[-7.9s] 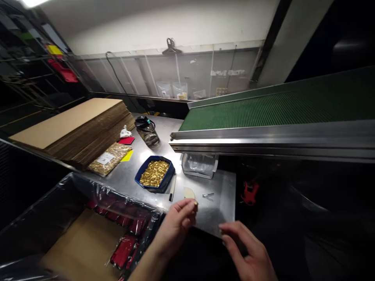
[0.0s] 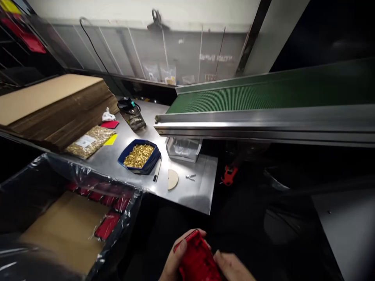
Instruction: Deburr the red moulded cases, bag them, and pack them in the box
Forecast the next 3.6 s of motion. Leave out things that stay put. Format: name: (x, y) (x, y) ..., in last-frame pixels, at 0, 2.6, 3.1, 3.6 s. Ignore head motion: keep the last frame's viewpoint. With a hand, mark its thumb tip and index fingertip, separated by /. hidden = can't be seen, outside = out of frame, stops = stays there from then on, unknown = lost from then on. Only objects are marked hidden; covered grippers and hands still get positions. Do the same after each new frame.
red and black moulded case: (197, 260) hidden hidden outside
right hand: (216, 251)/(211, 266) outside (257, 271)/outside (244, 257)/(244, 266)

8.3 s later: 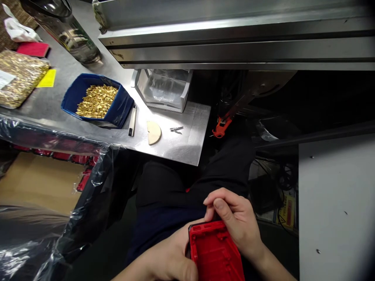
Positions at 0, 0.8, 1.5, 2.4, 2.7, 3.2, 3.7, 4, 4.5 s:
red and black moulded case: (214, 253) (213, 250) (217, 258) (198, 254) (196, 253) (205, 247) (206, 248) stops
metal nail clippers: (176, 130) (176, 130) (176, 130) (171, 134) (180, 149) (196, 219) (197, 223) (199, 225) (210, 220)
left hand: outside/(233, 234) (193, 272)/(230, 235) outside/(237, 261) (172, 256)/(205, 210) (170, 249)/(205, 207) (199, 242)/(214, 207) (203, 242)/(214, 208) (204, 240)/(215, 208) (197, 241)/(216, 210)
right hand: (213, 201)/(204, 207) (220, 193)/(209, 203) (206, 220)/(195, 228) (175, 136)/(176, 130) (184, 150)/(187, 147) (213, 230)/(204, 219) (213, 233)/(205, 220) (213, 237)/(206, 225) (223, 228)/(214, 217)

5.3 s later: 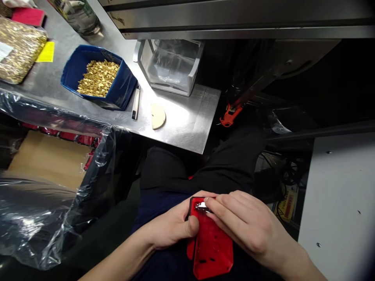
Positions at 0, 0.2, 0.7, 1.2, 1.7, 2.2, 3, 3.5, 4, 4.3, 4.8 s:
red and black moulded case: (211, 237) (212, 237) (207, 215) (206, 213) (204, 215) (205, 215) (207, 219) (205, 214) (208, 222) (212, 248) (211, 248)
metal nail clippers: (203, 207) (205, 206) (209, 210) (202, 212) (203, 209) (203, 212) (208, 207) (202, 213) (218, 210) (206, 216) (202, 214)
left hand: (195, 221)/(220, 198) (198, 221)/(220, 199) (208, 240)/(208, 183) (206, 240)/(208, 184) (211, 239)/(206, 184) (210, 246)/(209, 186) (207, 236)/(214, 185) (208, 246)/(206, 184) (203, 224)/(213, 187) (202, 249)/(226, 215) (201, 242)/(223, 213)
right hand: (216, 217)/(206, 205) (219, 219)/(209, 204) (210, 220)/(204, 217) (205, 222)/(199, 219) (207, 217)/(200, 215) (210, 223)/(200, 214) (219, 218)/(209, 209) (206, 223)/(201, 217) (226, 227)/(218, 208) (228, 230)/(214, 215) (227, 237)/(211, 216)

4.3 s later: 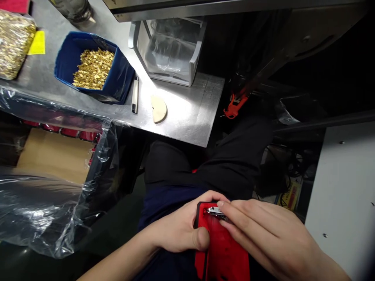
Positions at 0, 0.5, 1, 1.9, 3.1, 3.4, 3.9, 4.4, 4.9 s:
red and black moulded case: (220, 243) (218, 243) (220, 243) (198, 215) (201, 198) (205, 201) (203, 197) (203, 195) (195, 182)
metal nail clippers: (215, 212) (210, 211) (216, 209) (190, 113) stops
left hand: (211, 246)/(233, 209) (210, 238)/(230, 207) (210, 240)/(232, 214) (168, 190)/(205, 177) (188, 169)/(201, 164) (203, 186)/(216, 180) (209, 195)/(214, 173) (214, 216)/(195, 157) (189, 157)/(201, 158)
right hand: (237, 225)/(221, 210) (236, 232)/(217, 211) (238, 221)/(222, 207) (192, 119)/(196, 111) (206, 206)/(200, 211) (205, 201)/(202, 210) (206, 199)/(199, 200) (223, 188)/(217, 209) (199, 191)/(199, 198)

